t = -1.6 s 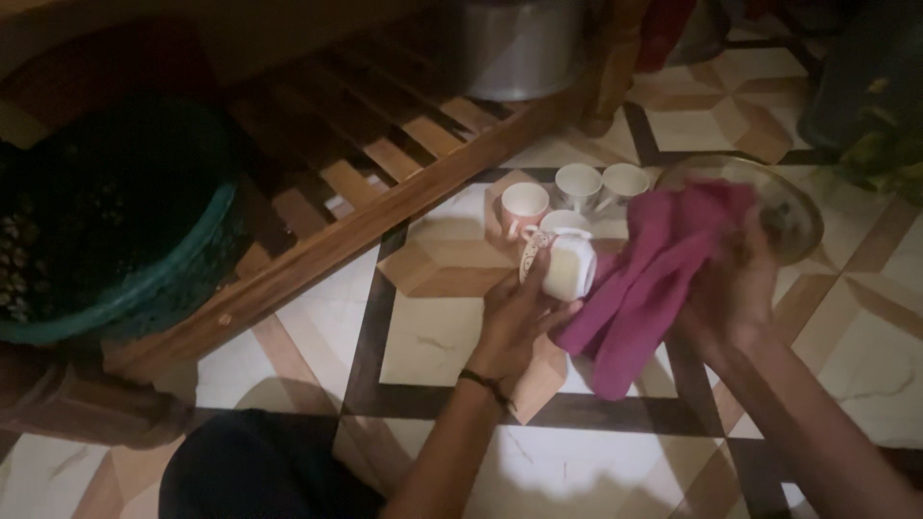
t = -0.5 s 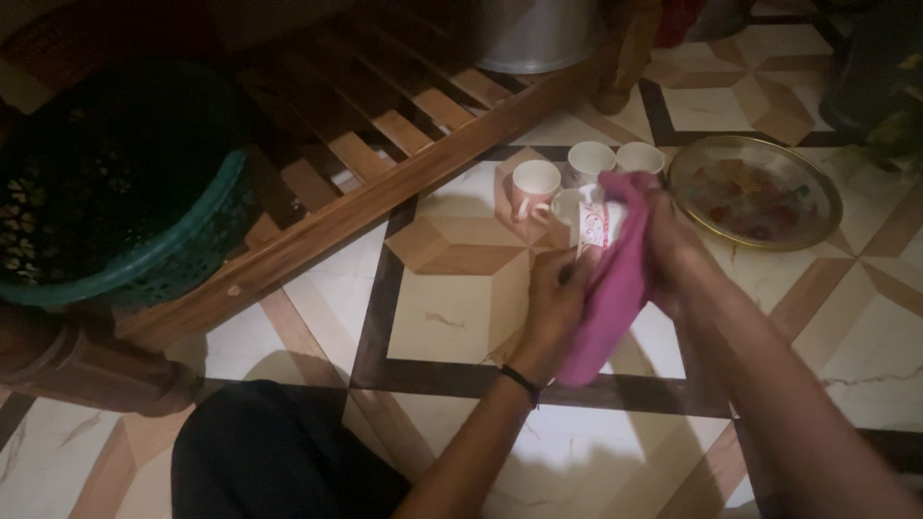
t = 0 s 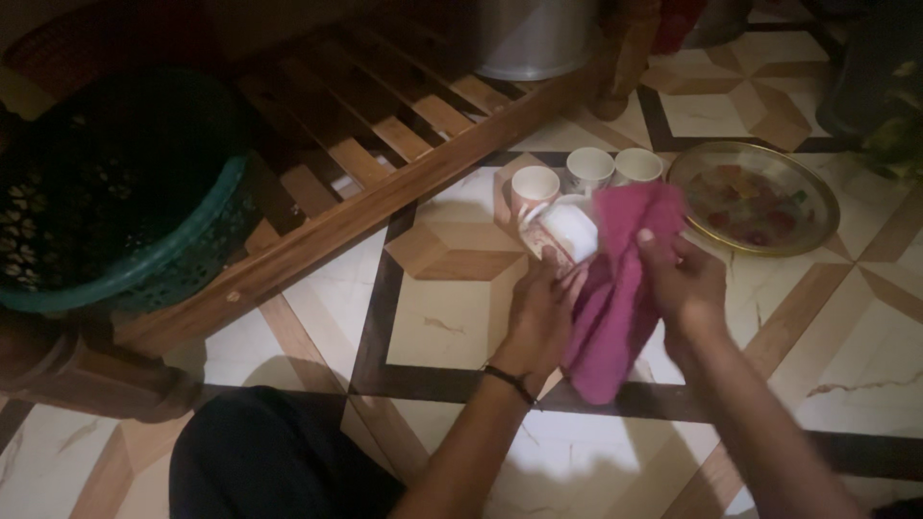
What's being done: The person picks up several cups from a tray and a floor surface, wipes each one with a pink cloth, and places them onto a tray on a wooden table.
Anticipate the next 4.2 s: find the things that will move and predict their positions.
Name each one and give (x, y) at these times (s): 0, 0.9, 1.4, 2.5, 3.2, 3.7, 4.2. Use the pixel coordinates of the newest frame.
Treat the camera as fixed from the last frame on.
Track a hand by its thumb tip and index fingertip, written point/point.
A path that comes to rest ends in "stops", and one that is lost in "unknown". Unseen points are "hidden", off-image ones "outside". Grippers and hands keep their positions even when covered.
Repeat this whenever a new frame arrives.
white cup with red patterned band: (562, 235) (622, 223) (596, 234) (593, 269) (632, 275) (577, 277) (578, 286)
pink cloth: (620, 288) (644, 284) (619, 318) (629, 262) (663, 291) (648, 272) (601, 271)
left hand: (545, 245)/(569, 241) (588, 246)/(617, 238) (603, 263)/(598, 256) (564, 291)/(598, 273) (596, 265)/(586, 249) (543, 245)/(569, 229) (546, 241)/(574, 236)
right hand: (642, 237)/(636, 240) (694, 199)/(628, 197) (660, 233)/(605, 228) (628, 230)/(622, 215) (677, 234)/(676, 236) (706, 232)/(680, 218) (622, 243)/(600, 234)

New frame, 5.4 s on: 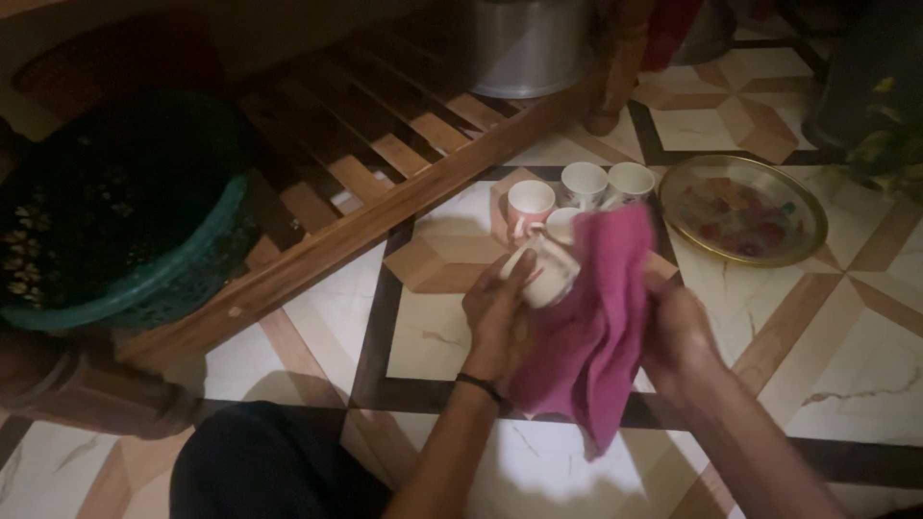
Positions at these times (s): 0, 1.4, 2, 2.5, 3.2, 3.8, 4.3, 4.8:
white cup with red patterned band: (545, 272) (588, 258) (556, 270) (555, 278) (576, 301) (593, 294) (568, 245) (608, 265)
pink cloth: (596, 324) (614, 334) (598, 276) (581, 255) (599, 277) (631, 323) (598, 292) (616, 329)
left hand: (529, 255)/(520, 246) (603, 280)/(558, 238) (588, 279)/(543, 237) (585, 272)/(542, 251) (580, 287)/(552, 268) (593, 279)/(577, 268) (566, 254)/(569, 259) (583, 275)/(579, 261)
right hand: (648, 272)/(617, 269) (642, 265)/(614, 261) (607, 254)/(607, 235) (588, 268)/(595, 231) (616, 290)/(616, 248) (695, 257)/(657, 273) (625, 268)/(627, 249) (662, 228)/(623, 227)

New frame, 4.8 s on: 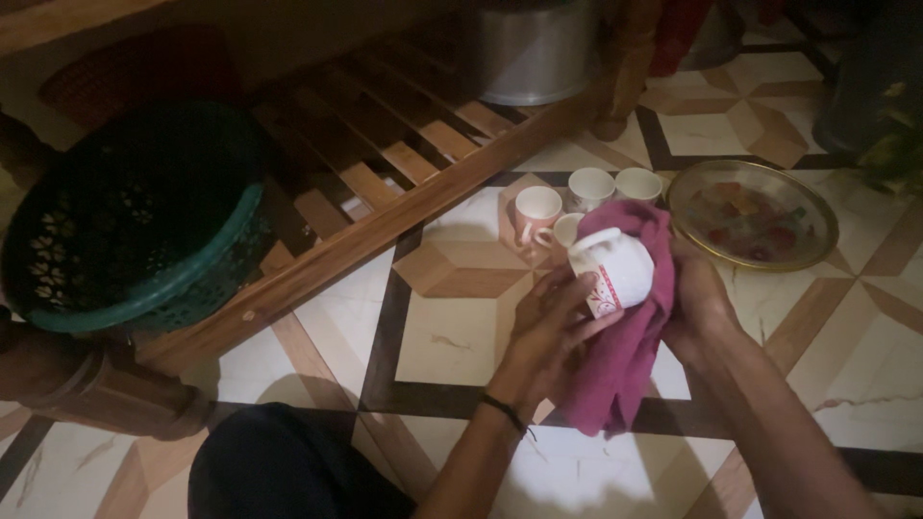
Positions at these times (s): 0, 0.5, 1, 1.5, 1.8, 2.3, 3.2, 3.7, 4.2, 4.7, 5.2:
white cup with red patterned band: (613, 271) (584, 266) (557, 263) (583, 271) (595, 288) (577, 274) (614, 282) (574, 275) (595, 273) (594, 271) (590, 267)
pink cloth: (622, 334) (608, 332) (616, 318) (615, 317) (625, 332) (643, 317) (611, 350) (636, 320) (619, 316) (625, 324) (628, 341)
left hand: (588, 280)/(584, 267) (587, 298)/(555, 272) (548, 270)/(571, 264) (590, 297)/(592, 283) (605, 315)/(587, 266) (594, 298)/(547, 254) (607, 293)/(607, 260) (556, 267)/(559, 260) (589, 286)/(617, 292) (583, 280)/(607, 289) (576, 282)/(598, 277)
right hand: (666, 234)/(628, 233) (645, 270)/(623, 267) (658, 270)/(645, 252) (644, 235)/(625, 241) (659, 246)/(626, 254) (710, 275)/(671, 256) (667, 271)/(629, 267) (699, 287)/(666, 277) (652, 263)/(651, 256) (653, 266)/(642, 269) (656, 281)/(655, 303)

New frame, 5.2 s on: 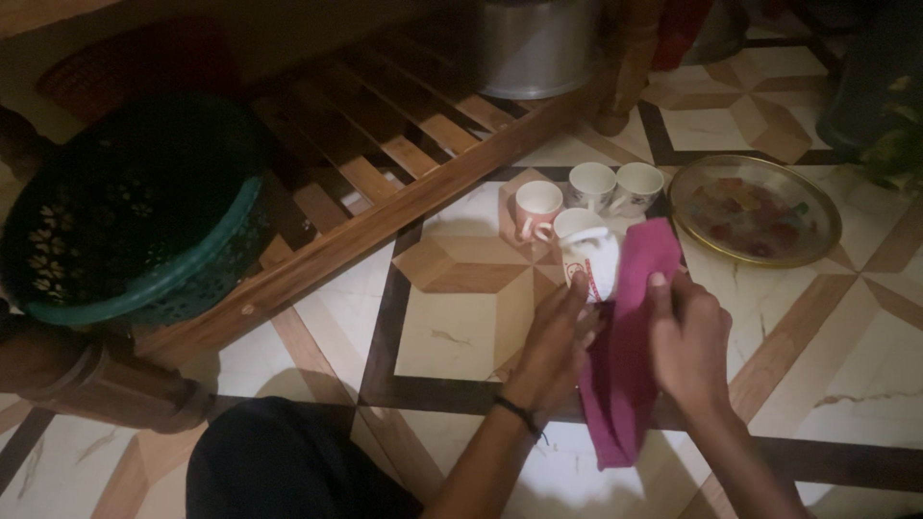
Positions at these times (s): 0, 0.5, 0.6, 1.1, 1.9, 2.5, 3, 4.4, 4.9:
white cup with red patterned band: (591, 264) (586, 257) (592, 259) (598, 265) (581, 258) (625, 257) (619, 266) (581, 271) (554, 258)
pink cloth: (630, 339) (634, 341) (635, 340) (655, 332) (607, 312) (635, 333) (633, 342) (607, 368) (614, 350)
left hand: (577, 279)/(600, 273) (571, 259)/(582, 280) (574, 277)/(595, 272) (572, 269)/(594, 267) (586, 275)/(593, 270) (608, 279)/(608, 255) (608, 281)/(587, 231) (531, 246)/(581, 247) (502, 243)/(551, 233)
right hand: (659, 277)/(657, 300) (667, 280)/(667, 269) (673, 270)/(669, 271) (710, 277)/(701, 270) (645, 292)/(634, 276) (680, 252)/(629, 257) (688, 260)/(659, 251) (636, 301)/(618, 285) (672, 292)/(629, 293)

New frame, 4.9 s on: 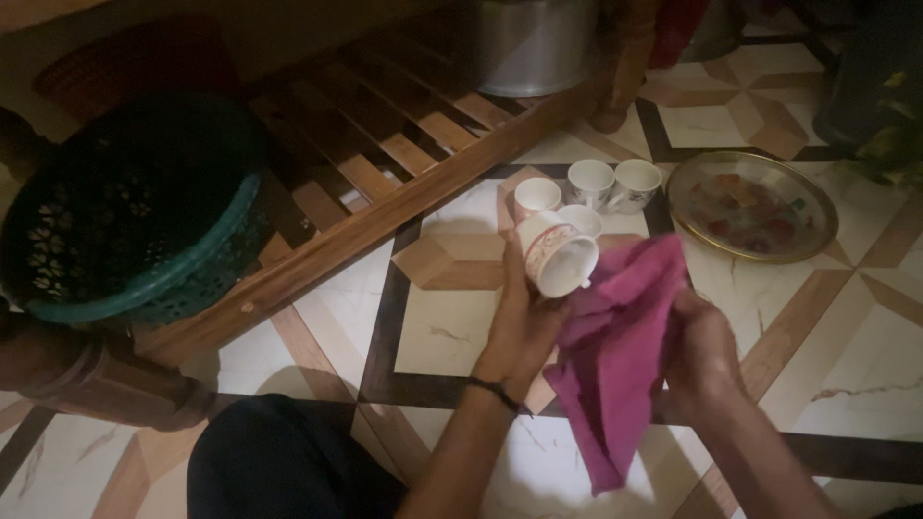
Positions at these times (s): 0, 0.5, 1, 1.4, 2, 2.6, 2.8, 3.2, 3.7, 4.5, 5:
white cup with red patterned band: (557, 254) (612, 259) (574, 268) (552, 262) (589, 271) (591, 264) (592, 269) (601, 276) (599, 268) (588, 253) (605, 252)
pink cloth: (617, 346) (614, 339) (624, 307) (579, 266) (604, 317) (608, 322) (611, 334) (639, 341) (659, 304) (613, 301) (626, 352)
left hand: (504, 239)/(553, 229) (598, 281)/(587, 251) (594, 258)/(580, 240) (564, 260)/(593, 258) (573, 247)/(596, 254) (560, 235)/(601, 247) (568, 242)/(583, 253) (585, 250)/(609, 287) (587, 265)/(579, 248) (589, 265)/(597, 252) (616, 282)/(569, 229)
right hand: (675, 287)/(633, 289) (667, 270)/(634, 269) (674, 243)/(651, 243) (587, 272)/(596, 231) (623, 242)/(615, 231) (645, 238)/(627, 229) (631, 255)/(623, 237) (641, 245)/(642, 241) (735, 258)/(705, 237) (654, 236)/(648, 229) (661, 271)/(634, 280)

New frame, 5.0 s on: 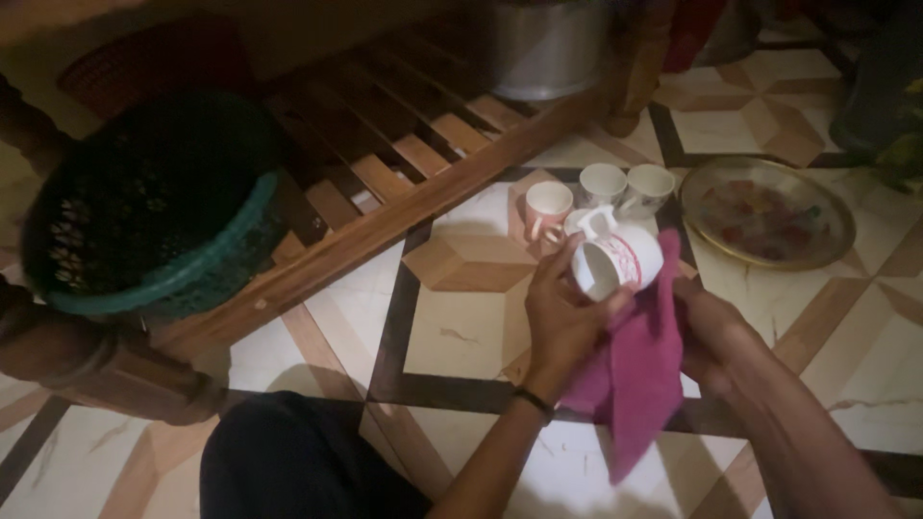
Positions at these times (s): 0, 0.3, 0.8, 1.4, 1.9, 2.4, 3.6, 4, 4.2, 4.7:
white cup with red patterned band: (617, 259) (621, 253) (722, 86) outside outside outside outside outside outside outside
pink cloth: (637, 360) (660, 359) (770, 413) (770, 413) (770, 413) hidden hidden hidden hidden hidden
left hand: (628, 290)/(581, 236) (643, 283)/(606, 207) (771, 110)/outside outside unknown
right hand: (672, 280)/(644, 288) (665, 298)/(712, 223) (721, 176)/(765, 36) outside outside outside outside outside outside outside

